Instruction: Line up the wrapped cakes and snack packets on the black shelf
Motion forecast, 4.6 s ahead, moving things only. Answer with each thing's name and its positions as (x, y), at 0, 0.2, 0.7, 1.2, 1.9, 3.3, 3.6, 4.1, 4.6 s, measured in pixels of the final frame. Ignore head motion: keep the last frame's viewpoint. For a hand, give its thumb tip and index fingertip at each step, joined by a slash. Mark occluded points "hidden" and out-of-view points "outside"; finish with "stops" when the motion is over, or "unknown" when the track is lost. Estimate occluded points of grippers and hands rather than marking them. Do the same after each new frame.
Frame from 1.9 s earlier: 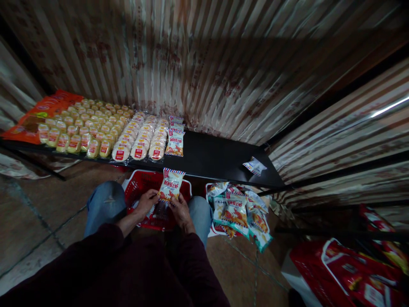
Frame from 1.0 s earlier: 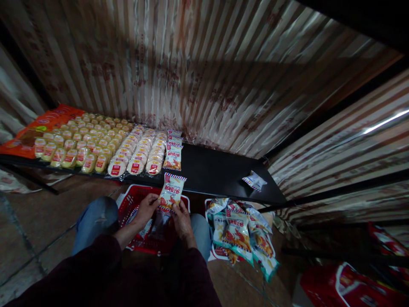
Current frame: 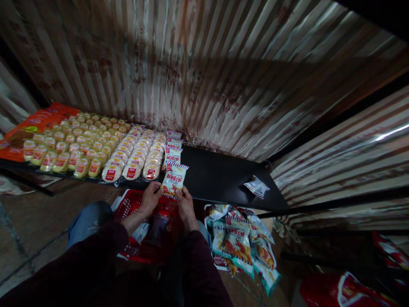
white snack packet with striped edges: (174, 181) (174, 179) (177, 181) (176, 171) (172, 169) stops
left hand: (164, 188)/(161, 187) (164, 187)/(161, 184) (168, 190)/(166, 187) (165, 183)/(164, 178) (163, 187)/(168, 178) (165, 191)/(173, 177) (166, 190)/(174, 177) (164, 194)/(172, 181) (162, 194)/(171, 182)
right hand: (176, 189)/(177, 183) (177, 188)/(177, 183) (181, 190)/(182, 183) (179, 181)/(180, 174) (176, 177)/(176, 172) (178, 168)/(185, 164) (180, 168)/(184, 165) (177, 181)/(180, 175) (176, 187)/(180, 180)

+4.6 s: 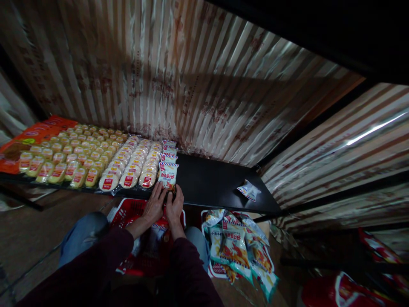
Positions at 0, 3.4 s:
white snack packet with striped edges: (136, 246) (141, 232)
left hand: (159, 201)/(167, 189) (143, 238)/(147, 228)
right hand: (172, 193)/(176, 186) (155, 231)/(147, 235)

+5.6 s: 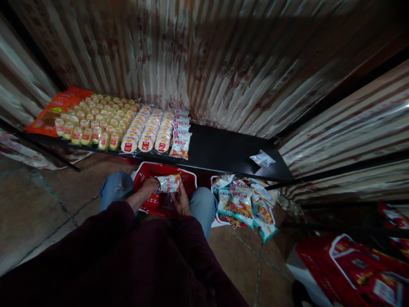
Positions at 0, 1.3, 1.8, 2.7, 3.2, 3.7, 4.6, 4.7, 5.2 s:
white snack packet with striped edges: (169, 182) (159, 185) (165, 184) (164, 186) (162, 188) (165, 189) (170, 189) (170, 189) (172, 186)
right hand: (180, 185)/(177, 184) (164, 198)/(168, 193) (168, 197)/(172, 191) (165, 200)/(161, 197) (166, 198)/(164, 191) (166, 195)/(168, 190) unknown

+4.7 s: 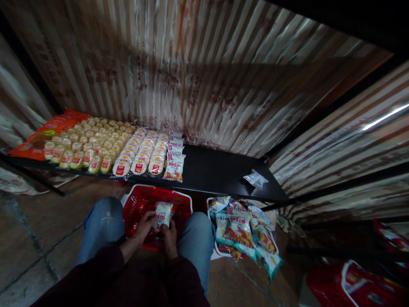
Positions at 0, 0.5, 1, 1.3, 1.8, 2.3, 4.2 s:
white snack packet with striped edges: (163, 216) (165, 212) (180, 200) (189, 190) (198, 172) (199, 163) (193, 147)
left hand: (157, 217)/(155, 215) (160, 215)/(157, 211) (175, 201)/(173, 198) (181, 193)/(180, 186) (192, 182)/(192, 172) (197, 171)/(196, 163) unknown
right hand: (164, 225)/(164, 217) (166, 223)/(169, 211) (181, 207)/(184, 199) (192, 196)/(196, 190) (201, 178)/(206, 176) (203, 167)/(205, 167) (197, 152)/(199, 151)

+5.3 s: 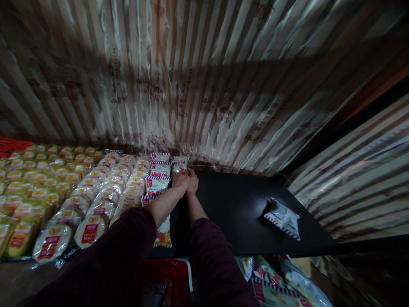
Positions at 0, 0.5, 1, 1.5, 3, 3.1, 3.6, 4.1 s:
right hand: (185, 173)/(187, 170) (185, 173)/(186, 168) (186, 175)/(186, 168) (186, 183)/(182, 178) (175, 183)/(169, 180) (175, 183)/(168, 180) (175, 181)/(170, 177) (182, 188)/(175, 183)

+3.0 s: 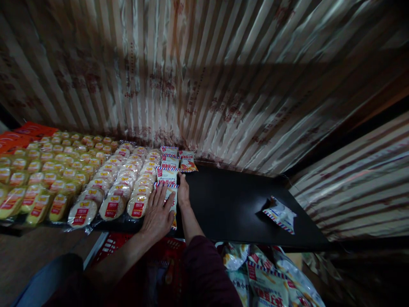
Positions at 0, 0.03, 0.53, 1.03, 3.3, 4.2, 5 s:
white snack packet with striped edges: (161, 273) (161, 273) (161, 273) (161, 273) (145, 266) (138, 301) (145, 289)
right hand: (184, 175)/(177, 172) (184, 175)/(177, 172) (184, 173)/(179, 170) (190, 179)/(183, 175) (139, 284)/(139, 278) (155, 280)/(155, 277) (163, 271)/(165, 262)

